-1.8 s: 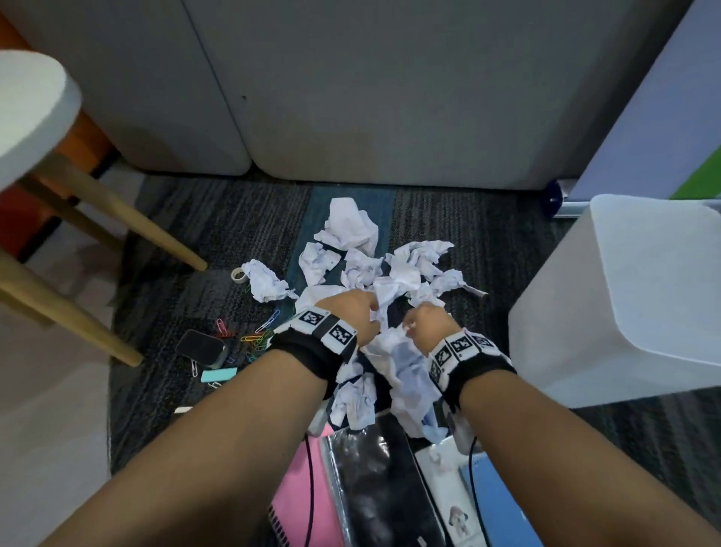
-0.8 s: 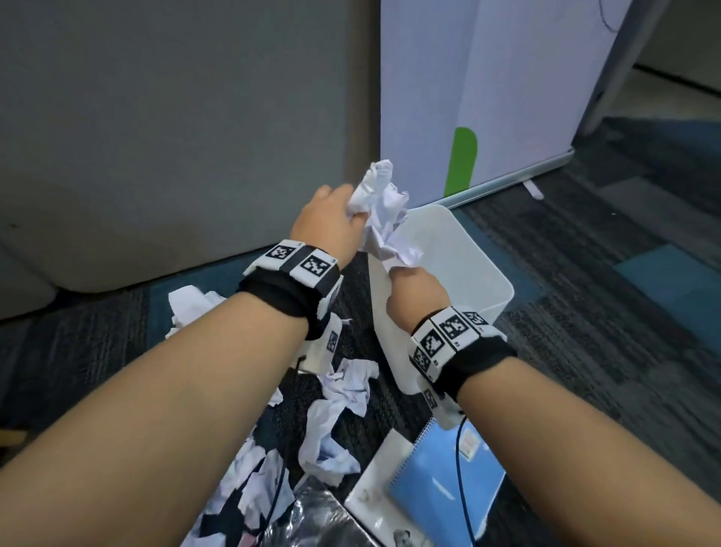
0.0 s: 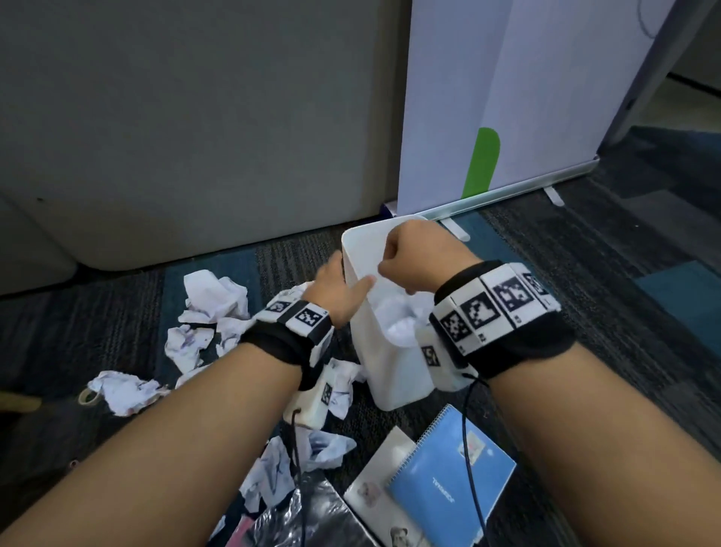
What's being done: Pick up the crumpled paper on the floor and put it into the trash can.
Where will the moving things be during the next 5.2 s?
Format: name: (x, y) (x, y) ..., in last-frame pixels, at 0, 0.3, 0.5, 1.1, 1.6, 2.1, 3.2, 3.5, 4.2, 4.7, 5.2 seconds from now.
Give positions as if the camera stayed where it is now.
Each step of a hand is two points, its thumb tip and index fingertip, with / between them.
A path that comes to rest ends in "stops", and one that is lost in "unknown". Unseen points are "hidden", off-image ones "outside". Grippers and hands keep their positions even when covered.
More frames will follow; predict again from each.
crumpled white paper: (324, 449) (324, 449) (324, 449) (324, 449) (306, 433) (243, 293) (370, 340) hidden hidden hidden hidden
crumpled white paper: (268, 474) (268, 474) (268, 474) (268, 474) (268, 474) (268, 474) (268, 474) (268, 474) (272, 470) (244, 393) (230, 281)
left hand: (374, 277)/(345, 254) (362, 297)/(355, 297) (352, 302)/(341, 294) (311, 443)/(311, 403) (287, 436)/(289, 420) (234, 301)/(230, 295) (346, 322)/(341, 289) (264, 359)/(263, 339) (255, 498)/(268, 467) (245, 403)/(245, 395) (229, 295)/(217, 273)
right hand: (387, 255)/(389, 255) (381, 290)/(378, 282) (368, 292)/(364, 290) (297, 283)/(297, 280) (262, 334)/(259, 330) (259, 309)/(247, 241) (344, 265)/(346, 249) (251, 286)/(251, 274) (262, 395)/(254, 379) (269, 434)/(249, 367) (251, 313)/(232, 279)

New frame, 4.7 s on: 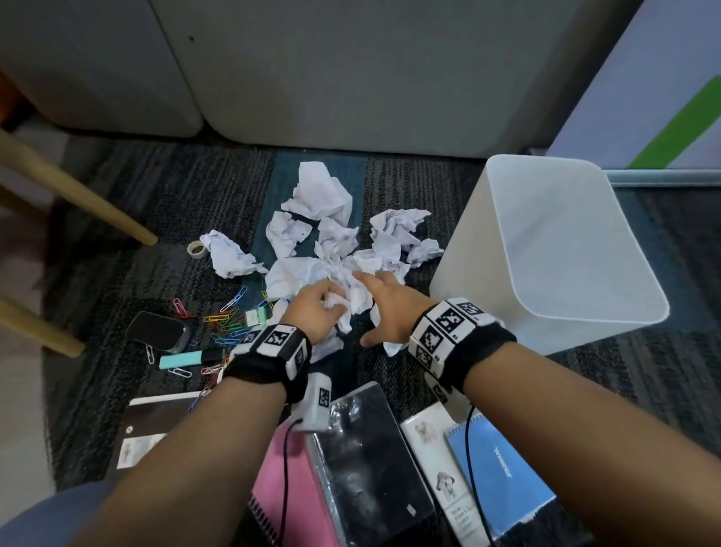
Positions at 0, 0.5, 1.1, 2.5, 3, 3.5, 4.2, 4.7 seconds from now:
crumpled white paper: (347, 295) (406, 159) (586, 187) hidden hidden hidden hidden hidden
crumpled white paper: (327, 344) (327, 344) (327, 344) (327, 344) (338, 281) (552, 109) (580, 169) (522, 286)
left hand: (343, 306)/(344, 298) (382, 185)/(378, 155) (519, 253)/(506, 198) (298, 345)/(305, 312) (300, 268)/(313, 265) (464, 121)/(482, 120) (524, 244)/(519, 199) (524, 243)/(508, 195)
right hand: (363, 343)/(356, 272) (401, 213)/(390, 168) (556, 219)/(558, 183) (332, 275)/(320, 252) (360, 289)/(351, 243) (454, 174)/(472, 115) (541, 209)/(583, 177) (540, 187)/(551, 163)

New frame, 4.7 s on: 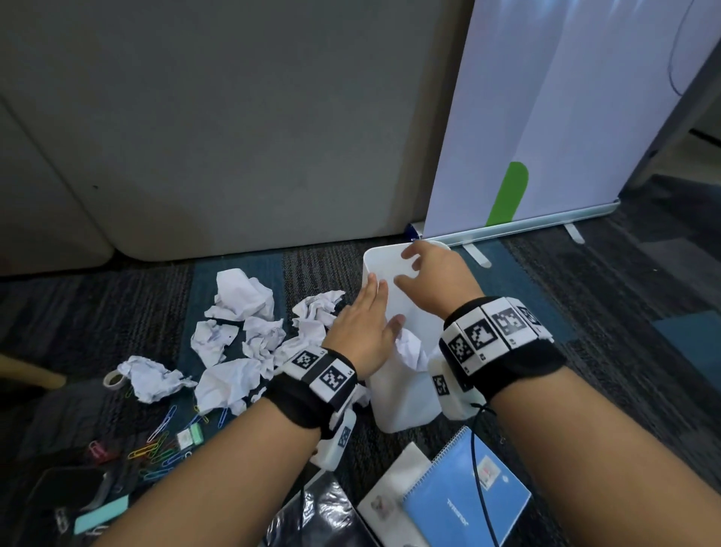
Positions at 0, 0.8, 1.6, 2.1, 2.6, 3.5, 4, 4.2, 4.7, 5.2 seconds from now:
crumpled white paper: hidden (217, 526) (248, 496) (288, 484) (278, 347) (419, 287) (412, 325) stops
left hand: (400, 315)/(383, 278) (230, 448)/(222, 408) (225, 481)/(219, 474) (270, 498)/(274, 463) (280, 345)/(270, 328) (399, 314)/(388, 285) (362, 313)/(356, 285) (320, 346)/(317, 325) (324, 438)/(327, 391) (307, 415)/(310, 396)
right hand: (398, 273)/(403, 253) (261, 358)/(255, 349) (270, 404)/(261, 394) (288, 411)/(279, 401) (285, 385)/(279, 306) (417, 325)/(436, 254) (377, 283)/(375, 265) (318, 294)/(312, 280) (297, 353)/(288, 339) (321, 362)/(309, 346)

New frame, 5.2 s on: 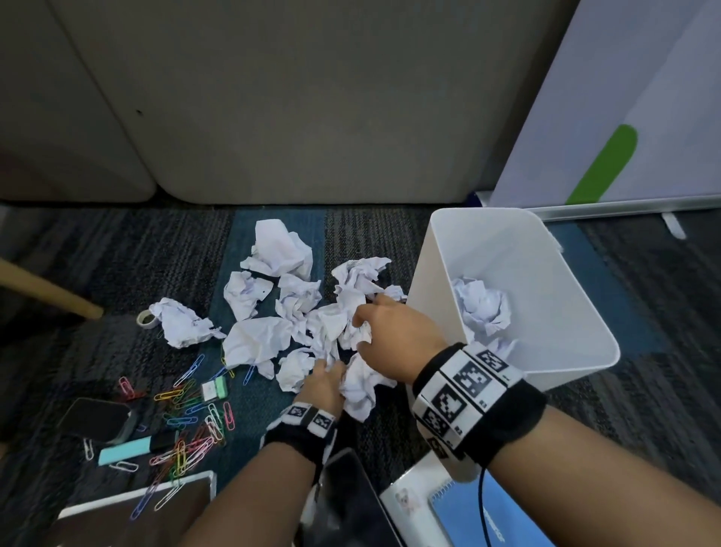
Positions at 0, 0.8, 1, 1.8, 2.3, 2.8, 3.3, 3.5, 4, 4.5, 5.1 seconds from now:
crumpled white paper: (363, 383) (377, 243) (444, 211) (493, 333) hidden hidden hidden hidden hidden hidden hidden
small crumpled paper ball: (295, 369) (295, 369) (295, 369) (295, 369) (295, 369) (301, 361) (311, 350) (319, 331) (416, 228) (519, 256) hidden
left hand: (337, 389)/(342, 368) (372, 270)/(366, 251) (431, 250)/(408, 186) (473, 290)/(459, 247) (321, 308)/(324, 308) (307, 398)/(308, 372) (309, 363)/(310, 358) (325, 336)/(328, 325) (372, 257)/(398, 202) (484, 324)/(468, 253) (413, 297)/(413, 248)
right hand: (364, 337)/(351, 317) (365, 289)/(387, 229) (429, 256)/(457, 200) (481, 291)/(491, 262) (328, 294)/(326, 280) (323, 371)/(319, 355) (338, 364)/(330, 327) (319, 360)/(319, 285) (402, 255)/(426, 214) (500, 282)/(531, 231) (423, 258)/(429, 228)

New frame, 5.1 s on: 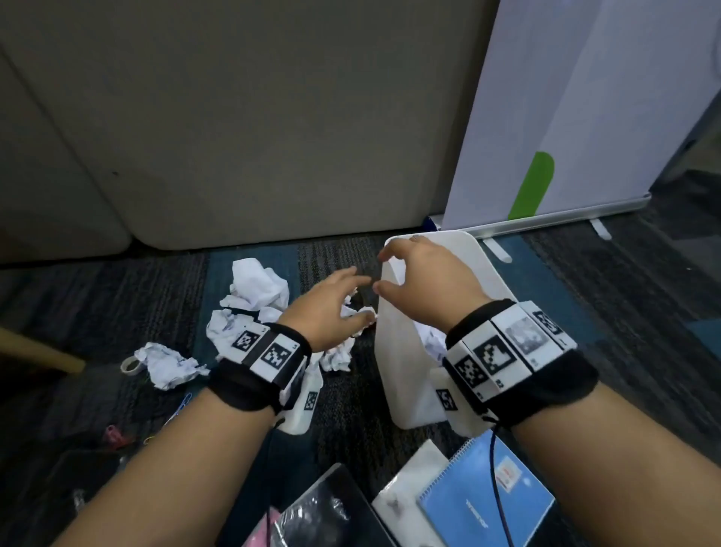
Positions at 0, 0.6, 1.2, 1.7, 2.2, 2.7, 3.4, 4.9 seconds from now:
broad crumpled white paper: (238, 370) (238, 370) (233, 370) (277, 348) (293, 306) (389, 230) (417, 250) (437, 291)
left hand: (374, 312)/(371, 272) (238, 381)/(228, 349) (265, 389)/(252, 355) (280, 352)/(267, 359) (306, 300)/(289, 309) (392, 262)/(337, 188) (431, 317)/(393, 248) (283, 345)/(283, 332)
right hand: (375, 279)/(378, 254) (276, 348)/(271, 325) (281, 372)/(278, 347) (308, 371)/(304, 337) (303, 329)/(300, 272) (401, 259)/(417, 232) (422, 275)/(434, 237) (297, 285)/(297, 281)

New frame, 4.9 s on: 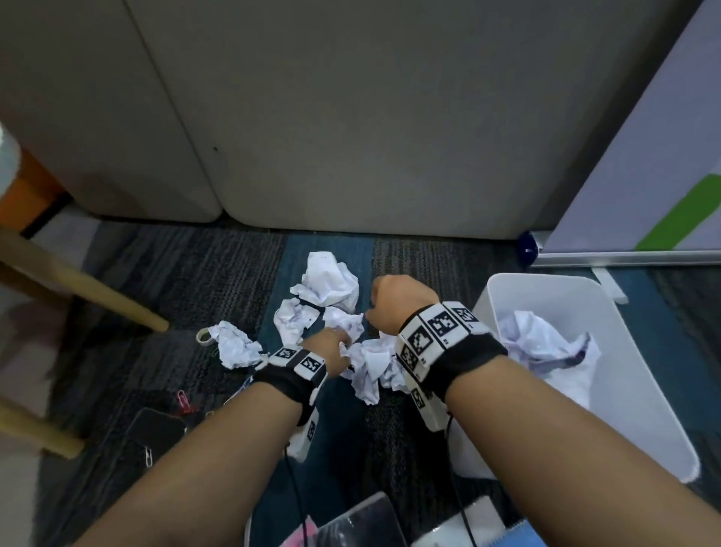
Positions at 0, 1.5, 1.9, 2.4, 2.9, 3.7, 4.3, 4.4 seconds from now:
crumpled white paper wad: (370, 367) (357, 267) (431, 249) (579, 307) (542, 368) (563, 379) (578, 388) (578, 388)
left hand: (348, 358)/(349, 342) (346, 237)/(355, 246) (404, 216)/(416, 220) (558, 299)/(576, 275) (539, 376)/(537, 333) (441, 301)/(441, 273) (331, 350)/(341, 328) (337, 357)/(347, 335)
right hand: (376, 307)/(376, 300) (369, 288)/(386, 233) (468, 258)/(459, 204) (614, 333)/(616, 278) (596, 395)/(587, 349) (420, 268)/(433, 239) (345, 316)/(348, 297) (346, 330)/(350, 310)

